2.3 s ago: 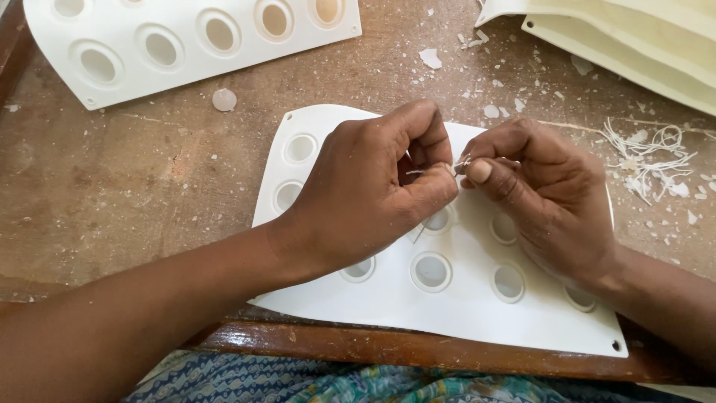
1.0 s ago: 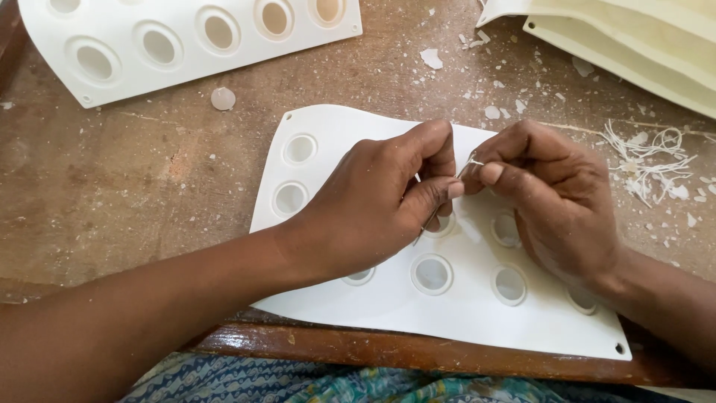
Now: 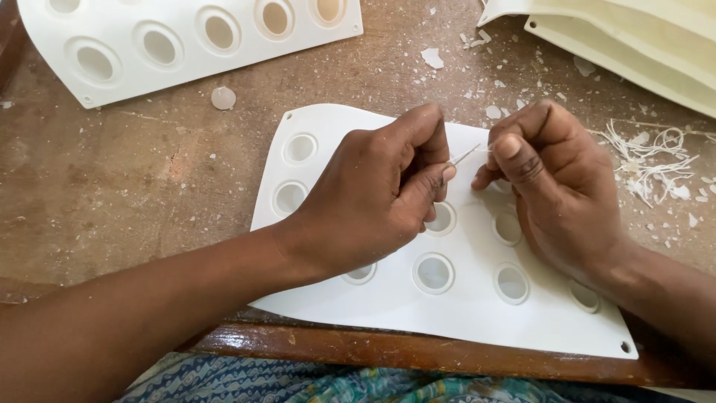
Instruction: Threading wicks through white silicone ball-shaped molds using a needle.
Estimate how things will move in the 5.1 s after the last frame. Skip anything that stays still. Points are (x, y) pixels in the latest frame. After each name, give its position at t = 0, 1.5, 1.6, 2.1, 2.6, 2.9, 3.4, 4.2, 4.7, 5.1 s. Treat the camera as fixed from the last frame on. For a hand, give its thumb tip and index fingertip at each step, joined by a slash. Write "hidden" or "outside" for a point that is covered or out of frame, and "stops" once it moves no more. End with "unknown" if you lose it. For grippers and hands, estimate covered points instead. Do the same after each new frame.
white silicone ball mold: (445, 233) (445, 233) (445, 233) (445, 233) (445, 233) (445, 233) (445, 233) (432, 240) (433, 235) (442, 247)
long metal needle: (456, 161) (456, 162) (459, 169) (462, 165) (444, 136) (460, 160) (451, 151) (499, 178) (464, 176) (459, 217)
white wick string: (486, 150) (523, 144) (530, 141) (496, 158) (487, 139) (549, 137) (501, 144) (509, 177) (515, 201) hidden
left hand: (450, 172)/(434, 175) (445, 173)/(431, 174) (447, 181)/(432, 181) (451, 167)/(433, 169) (434, 135)/(421, 133) (451, 160)/(439, 126) (301, 85)/(269, 89) (410, 117)/(380, 96) (425, 121)/(430, 112) (463, 171)/(482, 160)
right hand: (509, 147)/(499, 155) (650, 59)/(636, 66) (579, 106)/(557, 110) (519, 158)/(527, 128) (519, 153)/(532, 127) (518, 155)/(509, 127) (519, 135)/(518, 131) (574, 218)/(550, 229) (516, 204)/(505, 208) (474, 236)/(476, 230)

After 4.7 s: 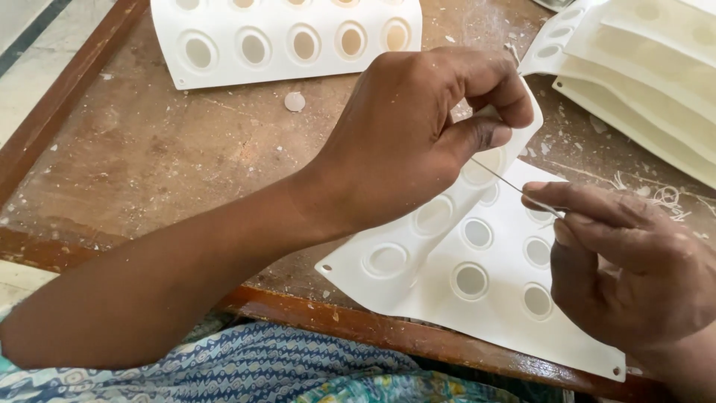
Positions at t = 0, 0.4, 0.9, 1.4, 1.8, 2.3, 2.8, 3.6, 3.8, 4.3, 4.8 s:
white silicone ball mold: (479, 237) (486, 250) (532, 251) (521, 241) (531, 245) (528, 233) (525, 228) (548, 266) (554, 260) (562, 259) (550, 261)
long metal needle: (515, 188) (509, 222) (526, 211) (597, 186) (671, 130) (681, 121) (644, 172) (571, 272) (599, 278) (589, 278) (580, 278)
white wick string: (560, 215) hidden hidden hidden (579, 152) hidden hidden hidden hidden (581, 243) (563, 210)
left hand: (509, 129)/(517, 122) (536, 174)/(558, 165) (544, 351)/(545, 305) (547, 346)/(536, 293) (541, 303)/(536, 280) (547, 137)/(550, 128) (520, 105)/(510, 96) (566, 214)/(549, 208) (560, 193)/(540, 176) (567, 191)/(543, 173) (554, 193)/(528, 182)
right hand: (560, 218)/(551, 220) (519, 242)/(527, 234) (583, 194)/(546, 170) (601, 198)/(597, 215) outside/(676, 143) outside/(694, 133) (599, 186)/(605, 195) (526, 248)/(546, 221) (537, 238)/(562, 222) (602, 255)/(611, 261) (540, 244)/(552, 217)

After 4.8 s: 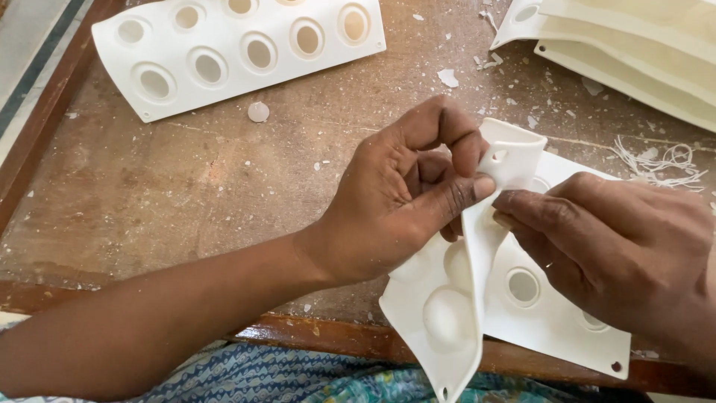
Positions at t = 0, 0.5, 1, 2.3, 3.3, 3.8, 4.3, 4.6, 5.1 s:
white silicone ball mold: (492, 257) (493, 257) (512, 214) (466, 217) (406, 159) stops
long metal needle: (550, 264) hidden hidden (645, 130) (484, 161) (452, 174) (467, 180) (462, 183) (465, 189)
white wick string: (531, 193) (510, 162) (491, 133) hidden hidden hidden hidden hidden hidden
left hand: (490, 186)/(463, 178) (479, 171)/(444, 165) (426, 113)/(427, 98) (508, 330)/(544, 235) (493, 176)/(514, 179) (459, 164)/(474, 179) (475, 170)/(486, 183) (467, 175)/(474, 185) (468, 186)/(476, 194)
right hand: (508, 233)/(516, 203) (532, 224)/(512, 195) (547, 161)/(522, 144) (695, 54)/(641, 69) (496, 215)/(488, 196) (629, 125)/(615, 89) (677, 122)/(667, 111) (690, 131)/(687, 117) (643, 123)/(658, 120)

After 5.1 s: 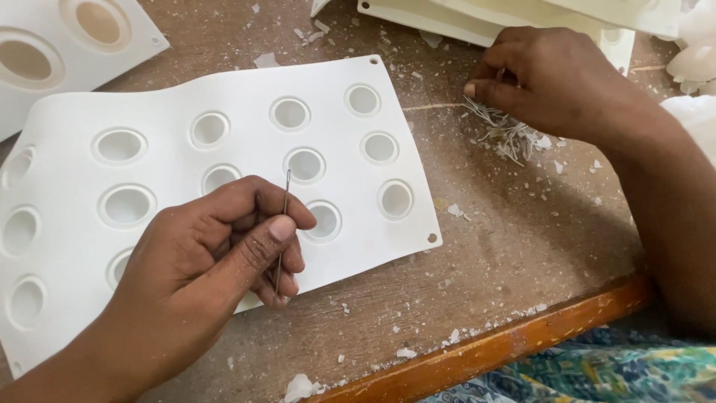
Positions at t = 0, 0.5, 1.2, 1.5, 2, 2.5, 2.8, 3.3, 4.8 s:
long metal needle: (283, 231) (284, 236) (285, 236) (282, 236) (287, 239) (283, 242) (285, 242) (283, 243) (297, 247)
left hand: (282, 228)/(301, 230) (285, 232)/(303, 231) (287, 231)/(303, 234) (285, 232)/(301, 232) (288, 236)/(311, 238) (287, 239)/(302, 238) (288, 239)/(304, 239) (284, 239)/(307, 241) (298, 273)/(296, 267)
right hand: (473, 91)/(487, 83) (504, 89)/(516, 78) (479, 114)/(483, 91) (498, 71)/(498, 72) (520, 68)/(518, 49) (525, 60)/(519, 47) (508, 81)/(512, 70) (493, 90)/(504, 80) (497, 124)/(493, 116)

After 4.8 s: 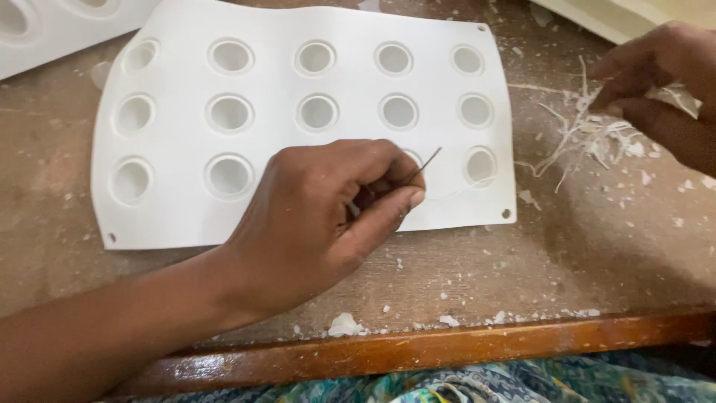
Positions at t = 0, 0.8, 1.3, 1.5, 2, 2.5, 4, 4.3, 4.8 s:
long metal needle: (418, 171) (429, 172) (383, 152) (388, 144) (391, 166) (395, 173) (394, 185) stops
white wick string: (584, 112) (417, 274) (440, 247) (437, 182) (417, 188) (420, 193) (417, 198) (419, 185) (415, 186)
left hand: (416, 196)/(411, 192) (425, 205)/(418, 200) (386, 178)/(376, 182) (392, 177)/(379, 185) (392, 189)/(385, 194) (395, 197)/(390, 197) (398, 204)/(383, 204) (387, 203)/(384, 205) (388, 208)/(380, 202)
right hand: (603, 104)/(598, 95) (484, 162)/(424, 134) (422, 190)/(416, 178) (437, 141)/(423, 137) (429, 149)/(416, 150) (425, 156)/(426, 165) (428, 159)/(423, 166) (451, 127)/(454, 129) (433, 156)/(431, 155)

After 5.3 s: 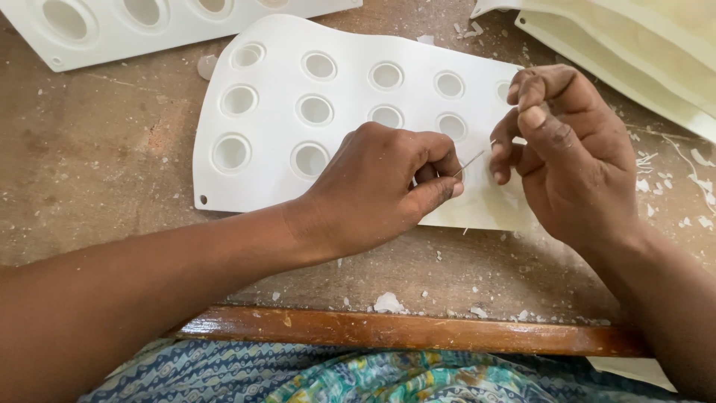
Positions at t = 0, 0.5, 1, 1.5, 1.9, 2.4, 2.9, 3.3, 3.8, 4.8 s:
white silicone ball mold: (369, 124) (369, 124) (369, 124) (369, 124) (437, 181) (495, 210) (504, 204) (516, 208) (530, 192) (477, 197)
long metal needle: (463, 167) (462, 165) (467, 161) (493, 135) (503, 159) (494, 169) (498, 166) (495, 171) (484, 175) (461, 181)
white wick string: (492, 151) (495, 146) (500, 128) (576, 111) (598, 226) (563, 232) (560, 249) (564, 252) (497, 208) hidden
left hand: (456, 185)/(446, 187) (455, 182)/(446, 184) (462, 180)/(448, 182) (310, 5)/(291, 17) (408, 67)/(399, 65) (485, 120)/(467, 84) (481, 130)/(477, 98) (481, 137)/(482, 105) (500, 209)/(502, 182) (457, 271)/(435, 278)
right hand: (537, 112)/(532, 106) (502, 144)/(510, 144) (506, 144)/(486, 138) (548, 128)/(541, 137) (571, 185)/(585, 172) (535, 202)/(546, 176) (530, 191)/(533, 176) (524, 196)/(529, 190) (507, 210)/(520, 190) (472, 211)/(466, 187)

